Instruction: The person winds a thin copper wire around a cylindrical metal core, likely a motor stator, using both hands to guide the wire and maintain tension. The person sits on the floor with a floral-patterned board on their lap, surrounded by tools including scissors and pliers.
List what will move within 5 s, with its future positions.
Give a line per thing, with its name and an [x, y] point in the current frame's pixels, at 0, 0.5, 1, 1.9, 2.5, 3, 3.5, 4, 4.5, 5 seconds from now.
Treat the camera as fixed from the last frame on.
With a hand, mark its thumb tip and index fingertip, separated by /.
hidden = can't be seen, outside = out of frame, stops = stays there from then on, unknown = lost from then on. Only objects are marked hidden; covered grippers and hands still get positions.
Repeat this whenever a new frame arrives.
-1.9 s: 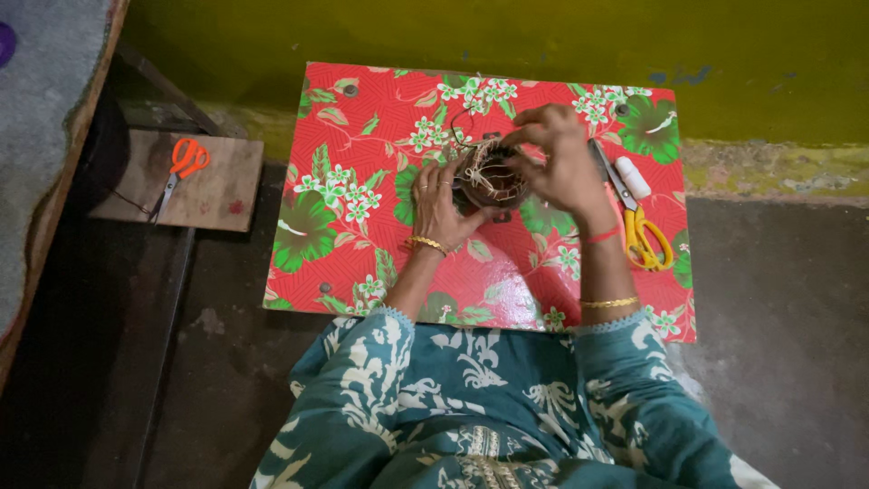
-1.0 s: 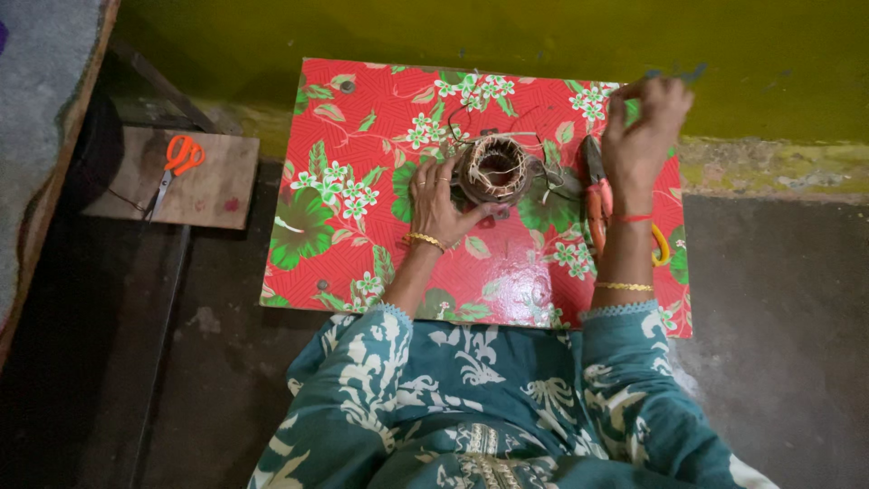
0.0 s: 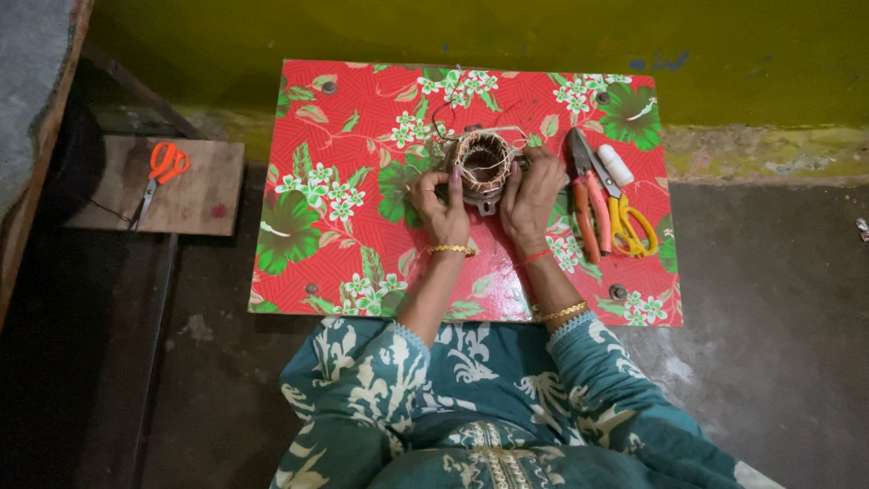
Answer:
thin white binding thread: [464, 171] [462, 170] [452, 173] [452, 173] [409, 186] [446, 175] [434, 176] [421, 184] [406, 196] [429, 173]
left hand: [457, 174]/[448, 182] [453, 170]/[445, 184] [431, 164]/[434, 187] [434, 169]/[438, 172] [330, 175]/[338, 179] [450, 196]/[437, 187] [447, 204]/[437, 176] [408, 205]/[407, 206] [394, 243]/[377, 211] [449, 202]/[444, 197]

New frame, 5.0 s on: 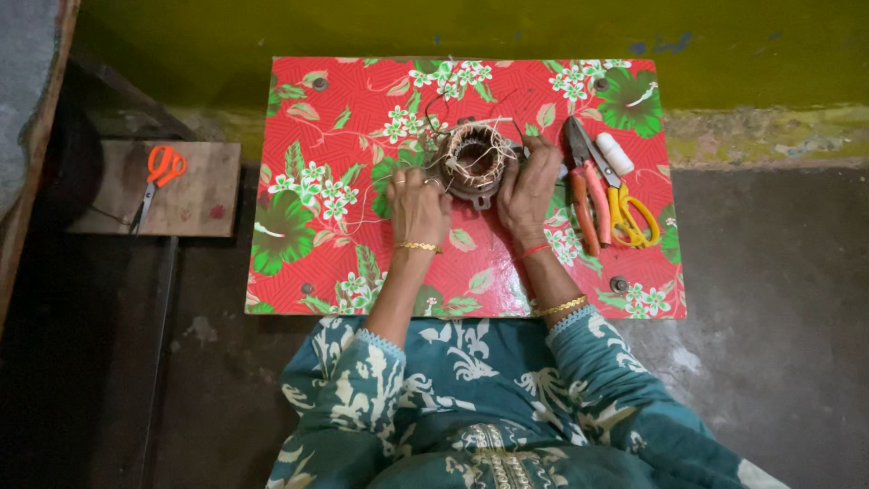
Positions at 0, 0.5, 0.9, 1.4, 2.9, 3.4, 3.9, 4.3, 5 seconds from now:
thin white binding thread: [424, 168] [393, 182] [435, 166] [435, 165] [433, 166] [410, 178] [434, 164] [425, 166] [435, 200]
left hand: [445, 197]/[440, 192] [358, 201]/[330, 182] [448, 182]/[436, 176] [449, 180]/[439, 180] [448, 183]/[439, 185] [373, 179]/[360, 182] [448, 181]/[441, 170] [435, 177]/[427, 161] [422, 195]/[413, 181]
right hand: [514, 159]/[526, 139] [513, 156]/[525, 141] [513, 156]/[524, 140] [513, 155]/[524, 142] [513, 153]/[524, 142] [515, 152]/[527, 140] [461, 141]/[467, 120] [461, 182]/[514, 126] [490, 175]/[494, 107]

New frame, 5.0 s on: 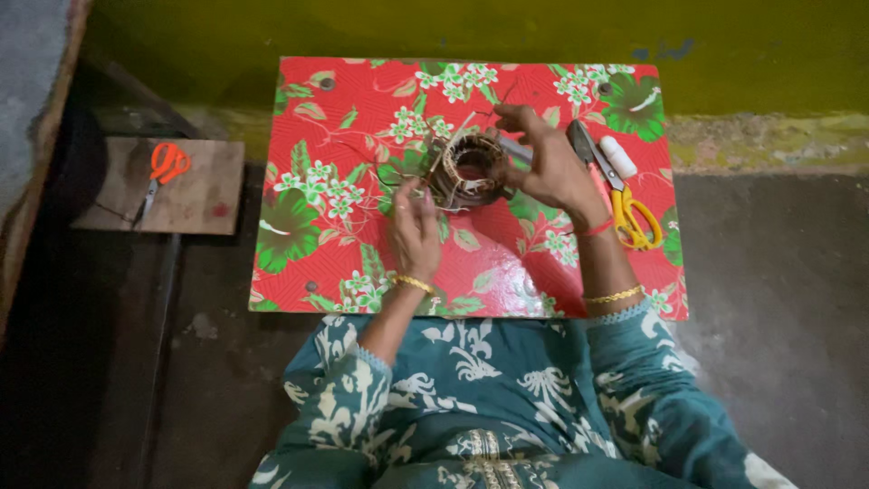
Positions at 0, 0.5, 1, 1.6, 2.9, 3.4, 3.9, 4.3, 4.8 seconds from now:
thin white binding thread: [440, 201] [464, 189] [464, 188] [454, 196] [459, 186] [458, 185] [457, 182] [464, 178] [486, 148]
left hand: [427, 195]/[418, 182] [451, 195]/[446, 190] [458, 194]/[451, 192] [415, 165]/[402, 165] [452, 166]/[432, 131] [449, 164]/[431, 131] stops
right hand: [496, 176]/[501, 109] [473, 175]/[469, 154] [469, 174]/[468, 154] [468, 179]/[462, 163] [474, 164]/[468, 145] [467, 174]/[466, 154] [464, 171]/[462, 141] [462, 157]/[464, 145] [660, 25]/[648, 24]

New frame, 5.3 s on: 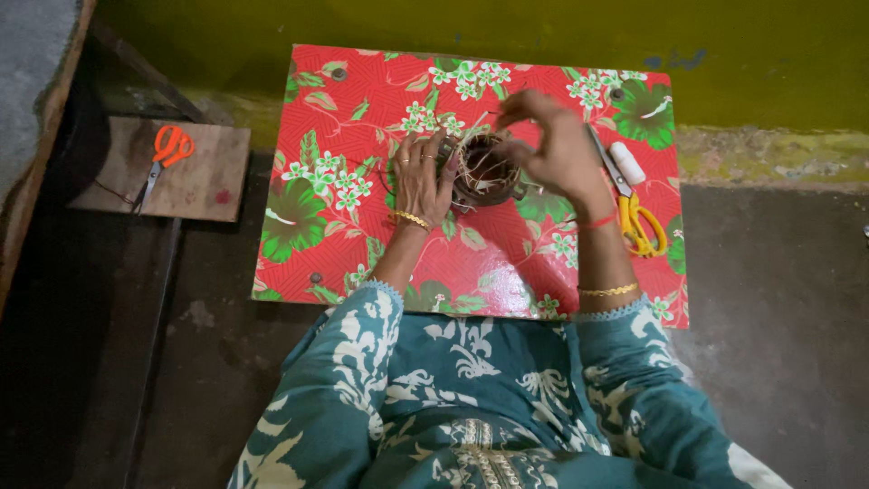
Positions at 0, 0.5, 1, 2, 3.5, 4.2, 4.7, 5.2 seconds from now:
thin white binding thread: [482, 163] [521, 154] [473, 174] [469, 168] [469, 180] [463, 179] stops
left hand: [455, 159]/[440, 129] [456, 158]/[439, 129] [455, 158]/[440, 128] [456, 158]/[439, 130] [447, 168]/[440, 180] [424, 156]/[427, 176] [441, 166]/[440, 183] [460, 173]/[454, 180]
right hand: [501, 150]/[510, 117] [552, 93]/[561, 80] [483, 172]/[475, 154] [479, 179]/[491, 159] [471, 194]/[515, 142] stops

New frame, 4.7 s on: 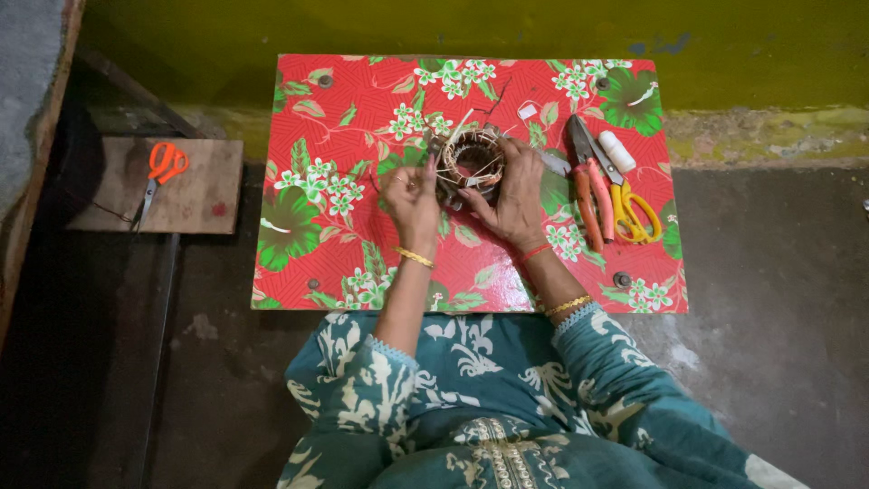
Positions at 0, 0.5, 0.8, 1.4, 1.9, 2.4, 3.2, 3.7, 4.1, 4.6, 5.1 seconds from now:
thin white binding thread: [448, 174] [452, 175] [445, 173] [429, 172] [432, 175] [433, 171] [426, 151] [411, 173] [399, 179] [377, 216] [374, 177]
left hand: [430, 165]/[431, 183] [450, 171]/[445, 179] [430, 166]/[423, 177] [407, 164]/[410, 162] [433, 171]/[435, 185] [420, 164]/[434, 191] [386, 139]/[430, 130] [346, 116]/[366, 127] [311, 116]/[332, 117] [397, 192]/[416, 192] [273, 128]/[288, 165]
right hand: [460, 190]/[501, 137] [460, 190]/[501, 137] [460, 190]/[501, 137] [460, 191]/[501, 138] [463, 190]/[500, 139] [462, 189]/[501, 136] [436, 165]/[446, 181] [452, 176]/[437, 157] [423, 221]/[425, 219] [410, 205]/[400, 196] [482, 142]/[478, 135]

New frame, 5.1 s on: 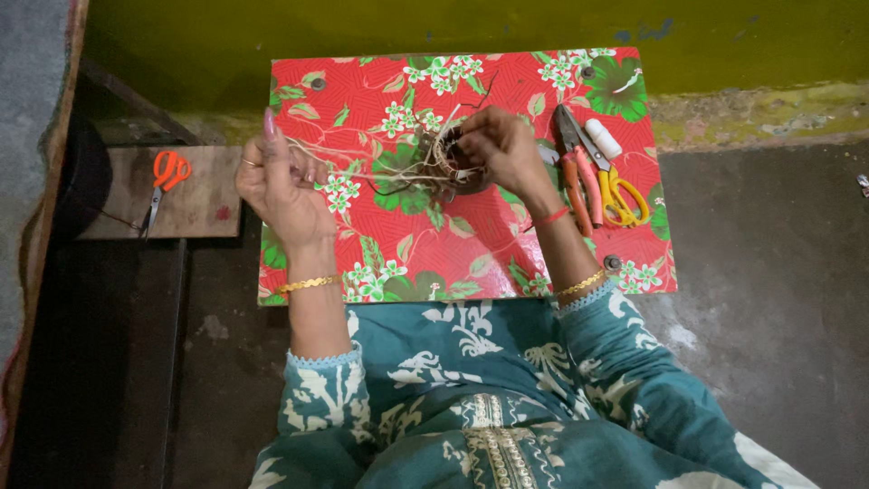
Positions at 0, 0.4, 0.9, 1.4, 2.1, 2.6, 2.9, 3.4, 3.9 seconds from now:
thin white binding thread: [367, 175] [397, 174] [435, 168] [434, 174] [432, 163] [434, 160] [416, 167] [443, 156] [439, 156]
left hand: [268, 133]/[284, 167] [298, 80]/[303, 117] [422, 155]/[401, 140] [446, 189]/[431, 175] [441, 188]/[432, 186] [430, 173]/[419, 159] [418, 175]/[391, 156] [435, 183]/[418, 149] [435, 181]/[417, 150]
right hand: [470, 137]/[466, 130] [458, 163]/[459, 141] [456, 158]/[461, 141] [458, 159]/[461, 143] [453, 158]/[460, 140] [453, 156]/[462, 135] [453, 155]/[462, 135] [461, 152]/[470, 127] [452, 159]/[459, 142]

